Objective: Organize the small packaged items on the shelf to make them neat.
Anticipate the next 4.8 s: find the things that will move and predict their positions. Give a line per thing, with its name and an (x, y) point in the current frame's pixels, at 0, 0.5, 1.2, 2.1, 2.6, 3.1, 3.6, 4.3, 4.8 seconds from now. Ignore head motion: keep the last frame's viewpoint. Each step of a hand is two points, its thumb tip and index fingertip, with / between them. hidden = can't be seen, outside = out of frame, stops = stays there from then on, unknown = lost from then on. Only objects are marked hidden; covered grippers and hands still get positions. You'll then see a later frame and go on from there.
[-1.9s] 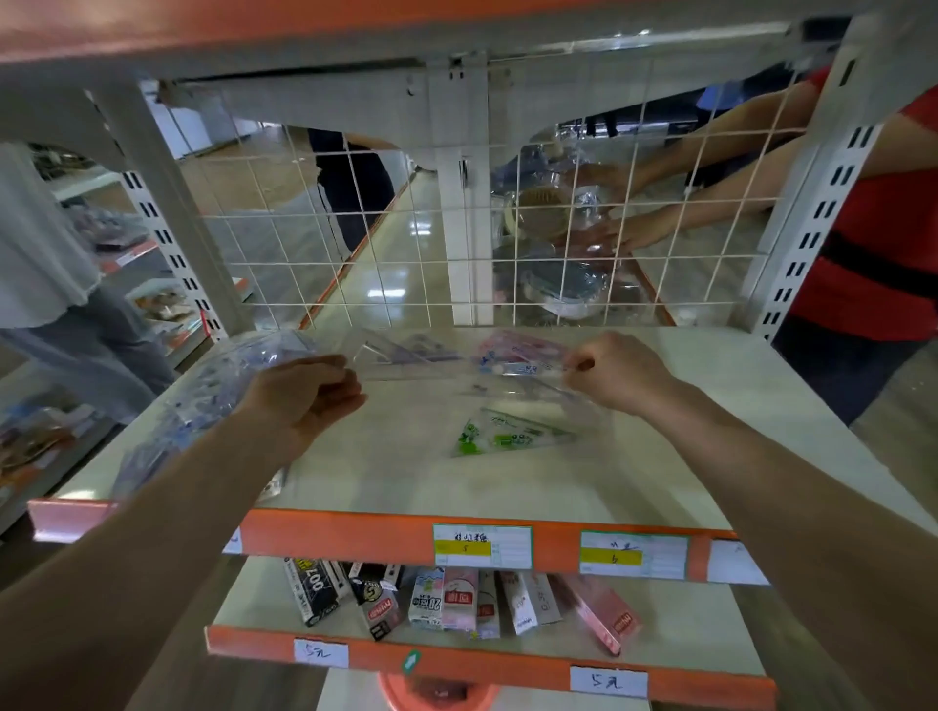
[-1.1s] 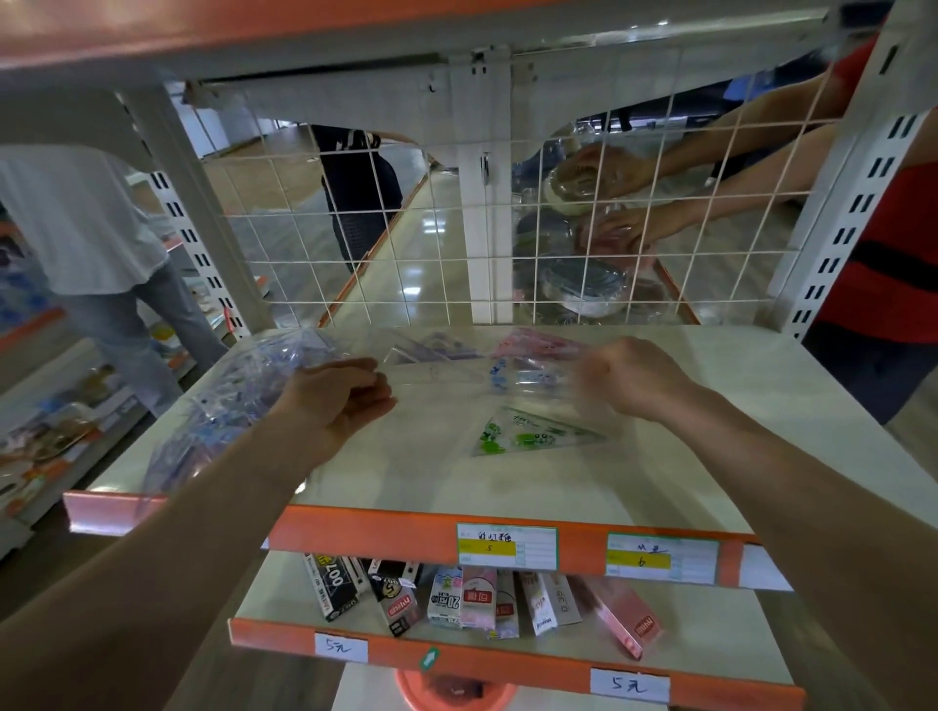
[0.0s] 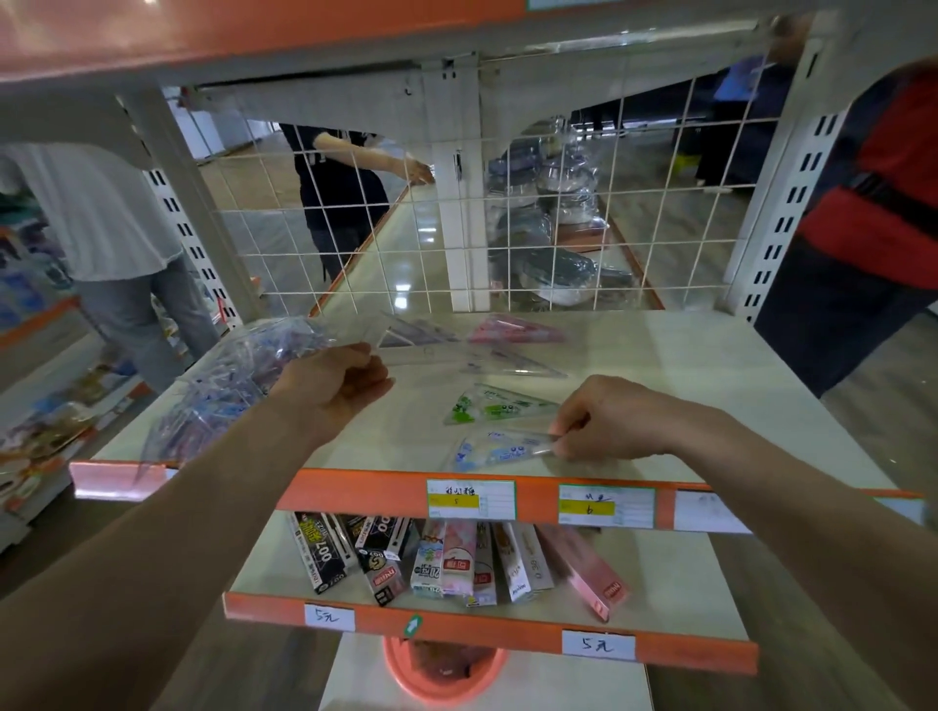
clear set square: (416, 343) (422, 347) (487, 347) (498, 357) (513, 360) stops
left hand: (371, 364)/(372, 352) (380, 365)/(381, 354) (451, 354)/(456, 344) (443, 376)/(444, 371) (458, 399)/(456, 393) (359, 376)/(359, 366) (191, 374)/(198, 364) (221, 342)/(227, 337) (252, 338)/(252, 322)
right hand: (552, 445)/(546, 444) (540, 440)/(540, 447) (514, 360)/(511, 339) (526, 386)/(529, 369) (520, 398)/(513, 386) (416, 374)/(411, 359) (259, 348)/(264, 341) (284, 355)/(294, 344) (316, 336)/(328, 347)

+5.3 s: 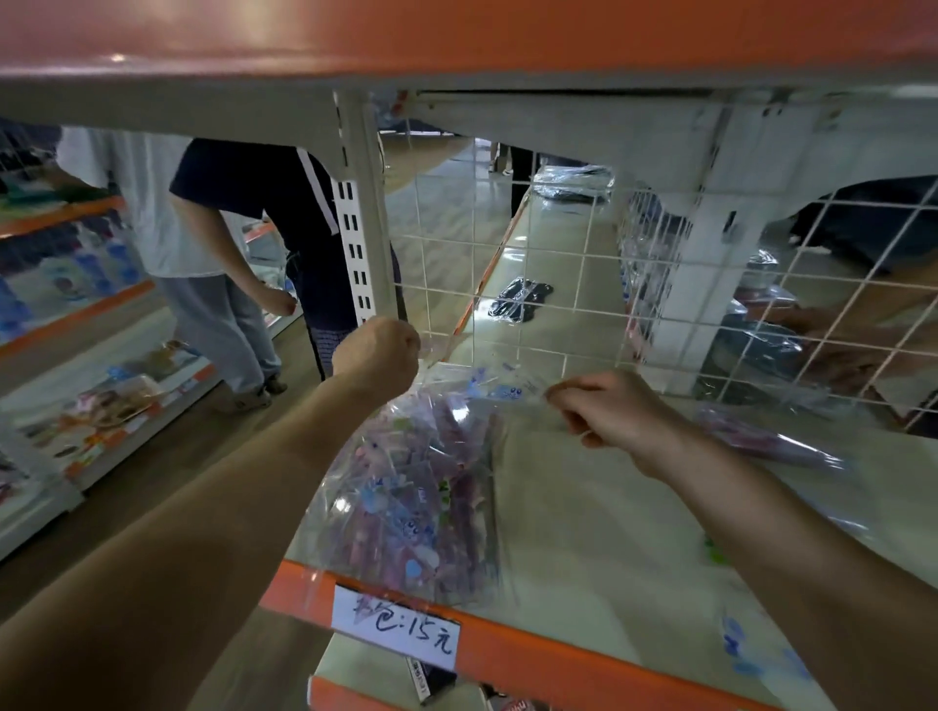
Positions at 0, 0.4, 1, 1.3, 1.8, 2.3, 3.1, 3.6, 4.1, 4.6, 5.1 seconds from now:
blue-patterned set square: (495, 387) (656, 397) (779, 460) (779, 503) (806, 584) (755, 628) (768, 639) stops
small purple-tinted set square: hidden (564, 391) (595, 405) (609, 408) (616, 410) (620, 411) (732, 489) (790, 508) (732, 474) (623, 417) (591, 416)
left hand: (402, 339)/(414, 361) (565, 410)/(591, 418) (594, 467)/(612, 453) (613, 468)/(627, 460) (622, 468)/(628, 457) (623, 464)/(630, 457) (743, 504)/(748, 496) (792, 531)/(795, 499) (742, 506)/(720, 461) (610, 425)/(608, 398) (573, 426)/(560, 390)
right hand: (553, 395)/(545, 405) (733, 418)/(725, 417) (872, 482)/(847, 473) (857, 518)/(877, 527) (894, 588)/(910, 590) (865, 610)/(830, 615) outside/(896, 547) (921, 559)/(909, 517) (835, 529)/(812, 488) (682, 441)/(683, 417) (650, 403)/(639, 393)

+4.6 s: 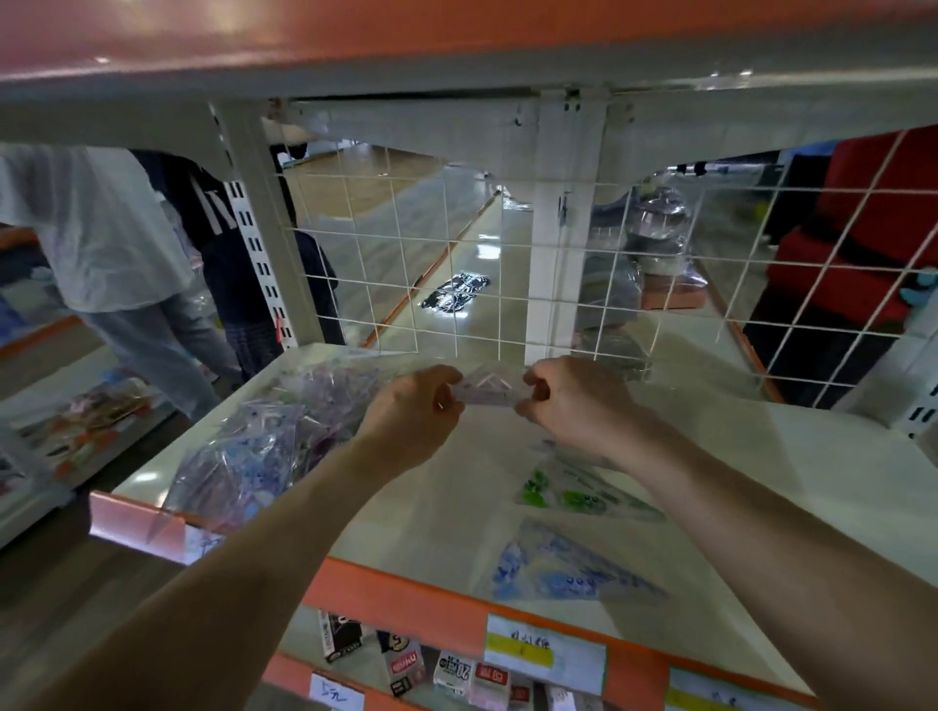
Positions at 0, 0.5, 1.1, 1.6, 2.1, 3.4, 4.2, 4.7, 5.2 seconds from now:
clear set square: hidden hidden hidden hidden hidden (307, 328) (237, 375) (237, 369) (271, 359)
left hand: (455, 391)/(460, 368) (435, 395)/(432, 365) (426, 396)/(425, 367) (286, 366)/(294, 352) (253, 367)/(257, 355) (275, 344)/(267, 318) (203, 367)/(208, 370) (204, 365)/(210, 369) (235, 356)/(242, 362)
right hand: (513, 403)/(525, 383) (519, 376)/(514, 368) (507, 373)/(503, 360) (382, 363)/(376, 352) (375, 355)/(373, 366) (328, 334)/(332, 334) (324, 394)/(335, 390) (318, 387)/(342, 381) (345, 363)/(345, 365)

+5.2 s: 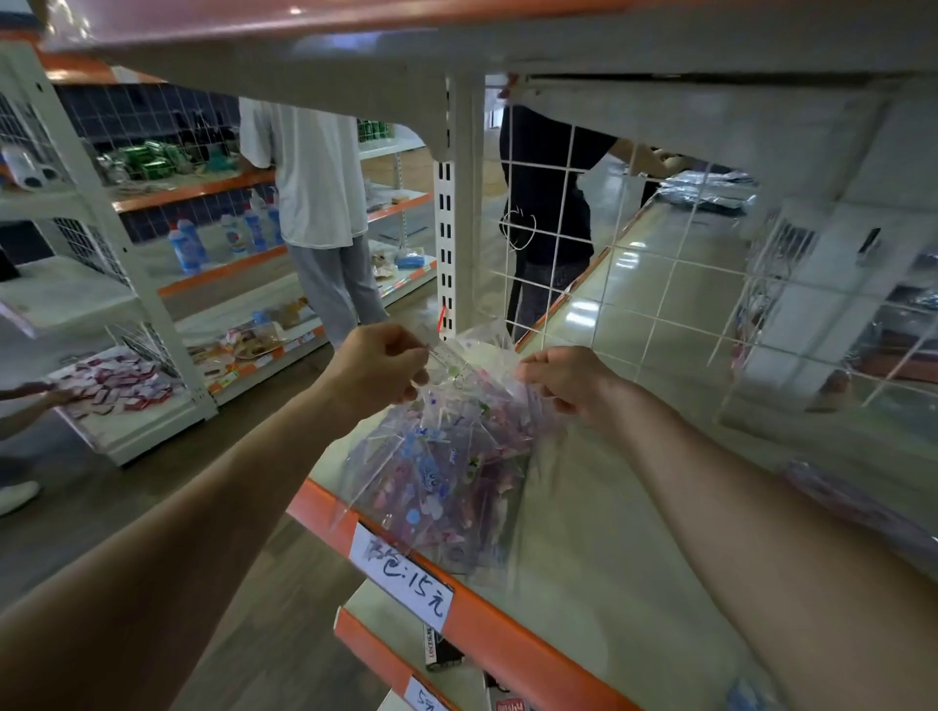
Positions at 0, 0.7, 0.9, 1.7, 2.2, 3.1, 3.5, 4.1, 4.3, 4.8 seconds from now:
clear set square: (457, 361) (527, 340) (638, 404) (714, 496) (721, 495) (725, 463) (741, 467) (754, 463) (751, 459) (747, 453)
clear set square: (506, 359) (615, 331) (768, 400) outside (839, 541) (830, 550) (829, 553) (820, 550) (823, 551) (810, 542)
left hand: (424, 351)/(429, 358) (478, 348)/(487, 335) (573, 403)/(592, 402) (658, 498)/(670, 503) (665, 506)/(681, 504) (669, 466)/(694, 459) (685, 468)/(707, 462) (698, 462)/(724, 457) (697, 458)/(722, 452) (692, 452)/(716, 448)
right hand: (521, 376)/(518, 377) (632, 352)/(629, 355) (805, 410)/(806, 415) outside (927, 572)/(885, 527) (871, 574)/(875, 549) (882, 585)/(858, 560) (868, 582)/(881, 577) (867, 579)/(894, 596) (862, 559)/(866, 566)

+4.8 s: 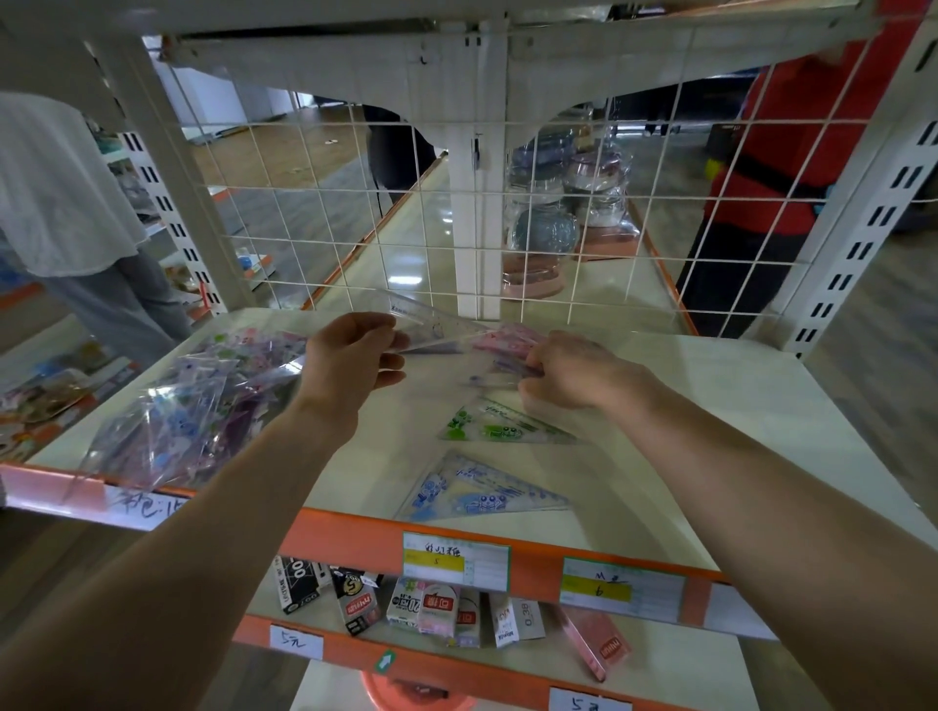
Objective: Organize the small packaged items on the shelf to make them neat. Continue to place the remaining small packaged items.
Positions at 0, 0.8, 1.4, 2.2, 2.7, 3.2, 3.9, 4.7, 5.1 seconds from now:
clear set square: (425, 323) (509, 341) (504, 363) (500, 375) hidden hidden hidden hidden hidden
clear set square: (498, 377) (524, 384) hidden hidden hidden hidden hidden hidden hidden
clear set square: hidden hidden hidden hidden hidden hidden (299, 384) (337, 329) (436, 267)
blue-patterned set square: hidden hidden hidden hidden hidden hidden hidden (229, 348) (356, 343)
left hand: (382, 332)/(396, 323) (462, 331)/(476, 330) (435, 358)/(446, 358) (409, 356)/(421, 359) (192, 339)/(210, 338) (194, 394)/(174, 387) (207, 420)/(194, 412) (222, 357)/(237, 360) (359, 372)/(348, 373)
right hand: (522, 375)/(535, 380) (529, 363)/(537, 349) (530, 370)/(567, 378) (523, 376)/(534, 365) (331, 368)/(327, 329) (310, 381)/(290, 371) (325, 371)/(320, 383) (355, 335)/(350, 333) (465, 330)/(449, 317)

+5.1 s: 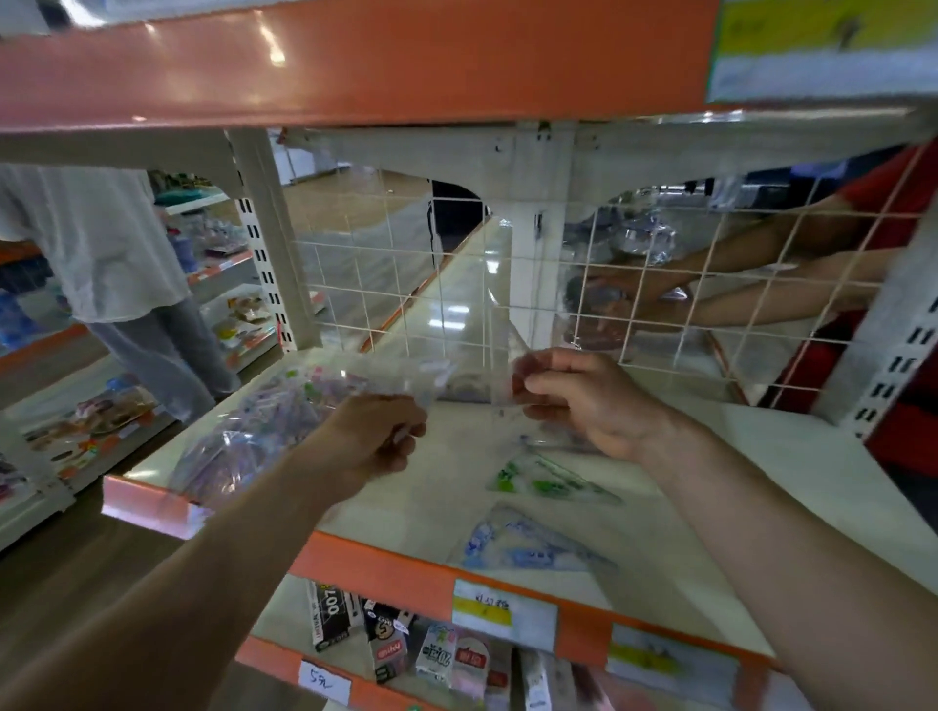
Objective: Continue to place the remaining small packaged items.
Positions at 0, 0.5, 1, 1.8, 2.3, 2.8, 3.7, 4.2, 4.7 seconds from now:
clear set square: (501, 330) (591, 395) (596, 408) (550, 394) (551, 426) (548, 430) hidden hidden hidden
blue-patterned set square: (422, 393) (511, 353) (537, 348) (484, 350) (493, 374) (495, 377) (576, 394) (584, 436) (551, 480)
left hand: (421, 420)/(413, 420) (525, 402)/(519, 402) (544, 408)/(529, 392) (516, 391)/(510, 386) (488, 397)/(490, 399) (484, 399)/(489, 403) (589, 397)/(604, 401) (571, 433)/(579, 433) (526, 458)/(526, 458)
right hand: (523, 388)/(511, 376) (579, 394)/(586, 382) (605, 387)/(585, 353) (573, 399)/(591, 400) (579, 428)/(587, 438) (579, 435)/(599, 443) (576, 425)/(580, 410) (666, 393)/(655, 367) (598, 485)/(593, 457)

